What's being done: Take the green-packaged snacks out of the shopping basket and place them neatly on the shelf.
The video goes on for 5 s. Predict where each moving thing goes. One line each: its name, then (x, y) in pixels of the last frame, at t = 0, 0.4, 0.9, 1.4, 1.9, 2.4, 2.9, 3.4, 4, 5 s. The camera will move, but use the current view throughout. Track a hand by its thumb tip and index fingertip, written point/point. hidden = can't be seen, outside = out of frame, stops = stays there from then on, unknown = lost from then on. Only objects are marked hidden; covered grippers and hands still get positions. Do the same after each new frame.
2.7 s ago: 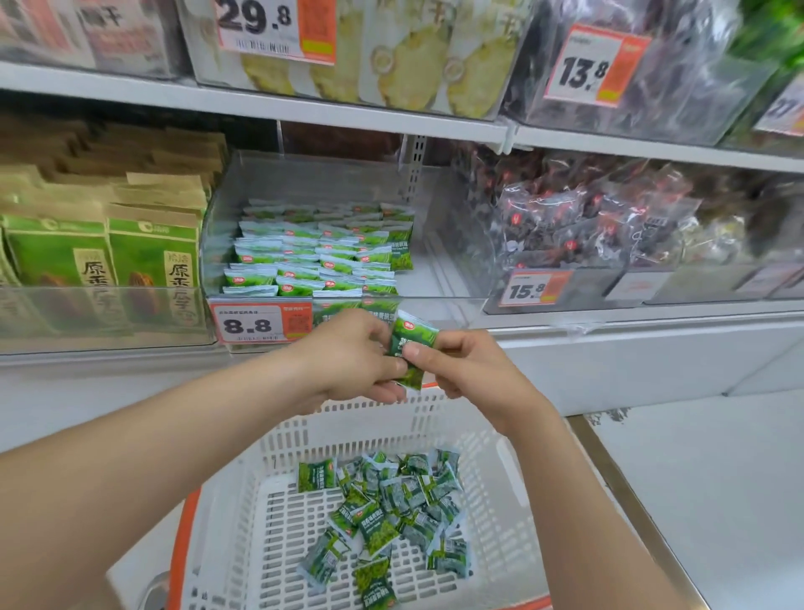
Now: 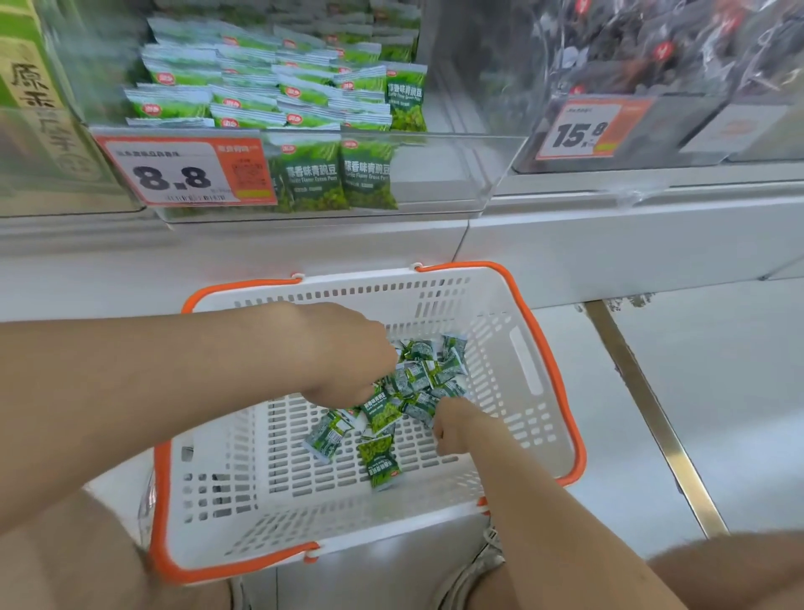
green pea snack packet: hidden (439, 401) (383, 185) outside (403, 97) (397, 84) (398, 88) stops
left hand: (369, 369)/(345, 369) (361, 333)/(347, 334) (384, 246)/(371, 255) (378, 89)/(334, 79) (369, 116)/(365, 114) (370, 119)/(364, 116) (383, 102)/(372, 87) (375, 344)/(352, 348) (366, 347)/(344, 351) (413, 223)/(386, 206)
right hand: (446, 446)/(450, 437) (402, 366)/(413, 355) (376, 205)/(385, 183) (444, 7)/outside (406, 102)/(429, 77) (387, 92)/(427, 75) (432, 53)/(424, 50) (461, 312)/(445, 300) (441, 405)/(433, 372) (398, 162)/(420, 133)

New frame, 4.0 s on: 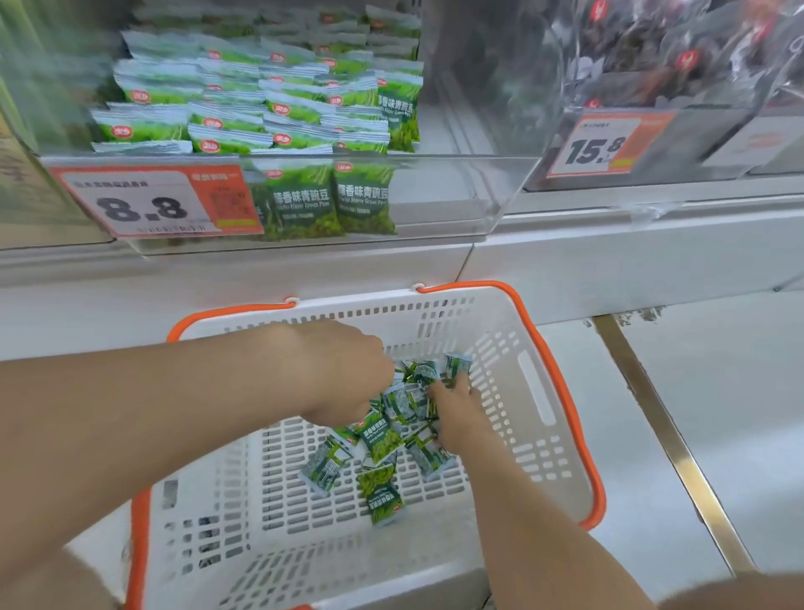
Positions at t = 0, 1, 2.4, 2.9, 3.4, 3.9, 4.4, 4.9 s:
green pea snack packet: hidden (425, 191) (405, 124) (395, 108) (402, 114) (410, 122) stops
left hand: (364, 383)/(340, 388) (415, 261)/(383, 241) (402, 131)/(362, 141) (399, 133)/(368, 157) (388, 271)/(317, 278) (368, 419)/(353, 434) (371, 457)/(396, 432) (410, 402)/(408, 396)
right hand: (445, 431)/(436, 395) (397, 191)/(422, 157) (410, 118)/(411, 80) (389, 114)/(428, 73) (411, 117)/(413, 127) (445, 423)/(455, 434) (434, 412)/(427, 411) (428, 350)/(435, 357)

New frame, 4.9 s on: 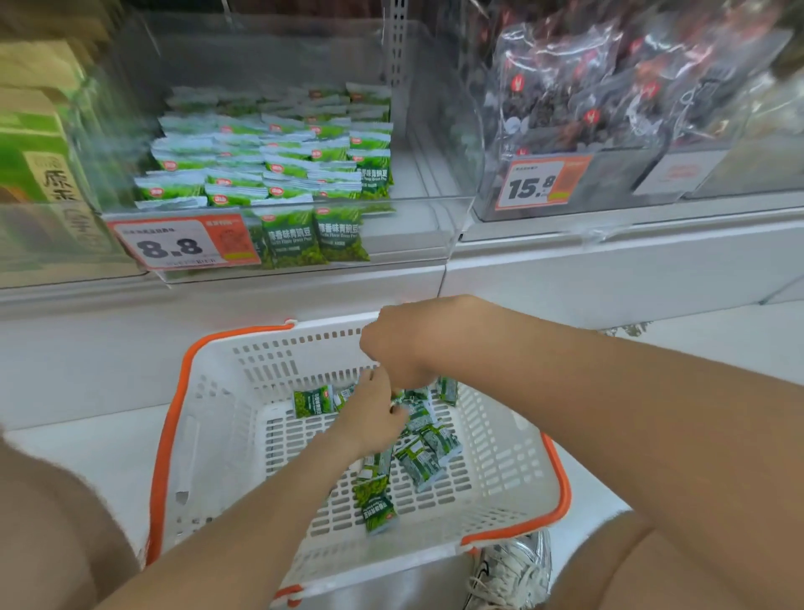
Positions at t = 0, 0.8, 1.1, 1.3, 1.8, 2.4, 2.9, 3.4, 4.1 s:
green pea snack packet: hidden (393, 241) (386, 201) (395, 125) (373, 179) (368, 166) (372, 173) stops
green pea snack packet: (321, 475) (321, 475) (321, 475) (321, 475) (321, 475) (321, 475) (321, 475) (343, 446) (377, 402)
left hand: (395, 408)/(393, 403) (354, 207)/(384, 246) (348, 191)/(358, 224) (328, 213)/(321, 175) (312, 240)/(313, 211) (316, 244)/(317, 202) (343, 407)/(344, 413) (310, 483)/(341, 447) (397, 398)/(393, 391)
right hand: (397, 354)/(401, 359) (366, 215)/(438, 220) (367, 202)/(388, 198) (385, 121)/(406, 111) (386, 179)/(391, 157) (393, 167)/(400, 155) (369, 319)/(373, 319) (399, 403)/(384, 401) (392, 356)/(365, 345)

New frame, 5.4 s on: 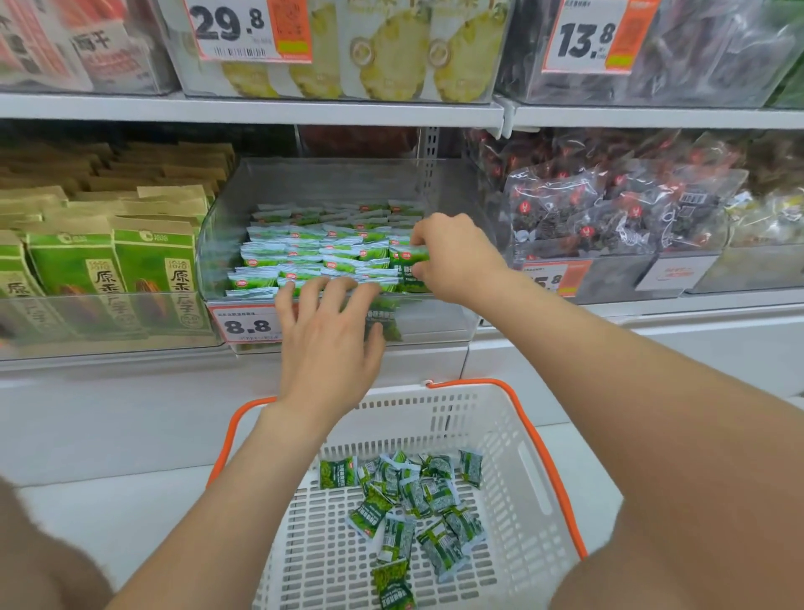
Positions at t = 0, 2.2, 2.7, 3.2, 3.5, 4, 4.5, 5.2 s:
green pea snack packet: (407, 265) (410, 285) (410, 285) (410, 285) (410, 285) hidden hidden hidden
green pea snack packet: (393, 586) (390, 602) (436, 394) (415, 320) (422, 233) (412, 289) stops
left hand: (374, 325)/(372, 297) (381, 587)/(393, 579) (434, 407)/(443, 395) (392, 331)/(398, 331) (367, 318)/(371, 280) (356, 342)/(372, 294) (359, 340)/(371, 289) (331, 492)/(323, 475)
right hand: (421, 267)/(420, 244) (442, 470)/(449, 476) (446, 410)/(462, 384) (407, 326)/(444, 312) (423, 236)/(439, 238) (408, 286)/(430, 268) (423, 267)/(431, 261) (382, 415)/(394, 422)

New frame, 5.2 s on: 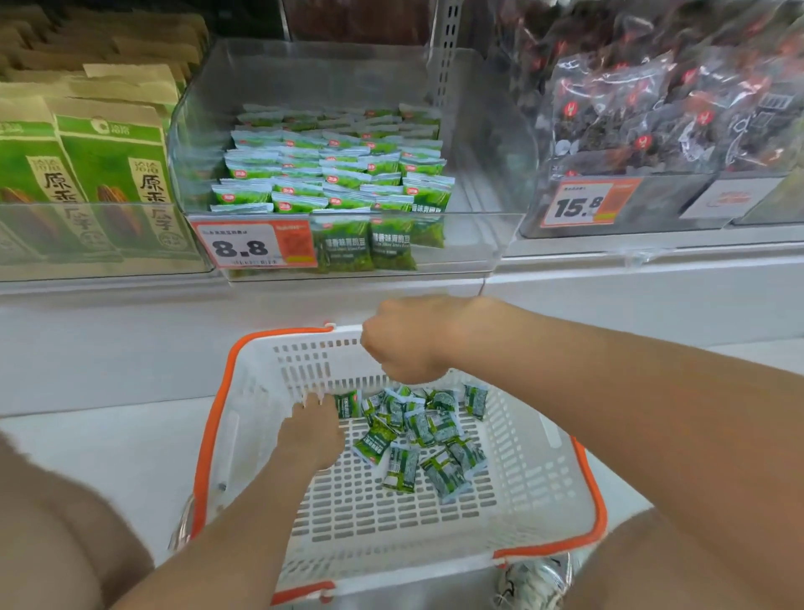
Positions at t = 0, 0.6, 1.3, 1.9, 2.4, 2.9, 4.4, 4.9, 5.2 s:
green pea snack packet: (345, 404) (375, 379) (425, 338) (442, 181) (438, 198) (433, 225) stops
green pea snack packet: (373, 443) (373, 443) (373, 443) (373, 443) (373, 443) (373, 443) hidden (393, 428) (440, 333)
left hand: (337, 424)/(329, 408) (333, 428)/(335, 414) (427, 344)/(425, 340) (443, 200)/(413, 194) (393, 238)/(381, 208) (398, 234)/(392, 191) (385, 449)/(401, 420) (395, 447)/(392, 421) (465, 335)/(469, 340)
right hand: (395, 350)/(408, 358) (375, 347)/(383, 351) (438, 312)/(448, 306) (426, 175)/(441, 183) (439, 195)/(444, 169) (432, 214)/(452, 186) (459, 363)/(457, 369) (444, 353)/(449, 356) (478, 352)/(476, 307)

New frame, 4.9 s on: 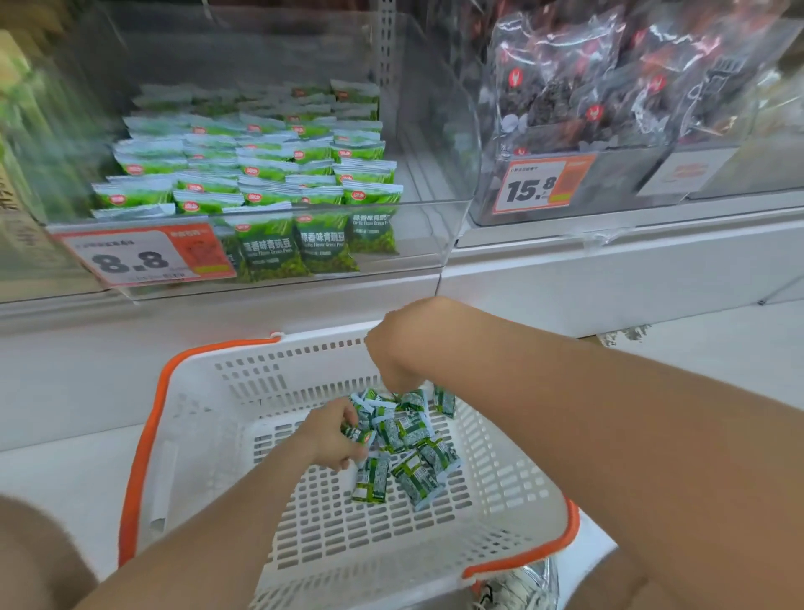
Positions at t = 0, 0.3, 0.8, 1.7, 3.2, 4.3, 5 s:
green pea snack packet: (357, 435) (395, 335) (420, 276) (383, 230) (369, 228) stops
left hand: (359, 457)/(354, 429) (419, 336)/(425, 341) (446, 303)/(439, 270) (314, 232)/(322, 224) (287, 183)/(257, 137) (372, 378)/(342, 383) (345, 421)/(364, 400)
right hand: (396, 358)/(402, 361) (429, 359)/(425, 307) (437, 287)/(426, 243) (399, 176)/(396, 193) (297, 118)/(351, 107) (427, 340)/(437, 323) (456, 387)/(450, 387)

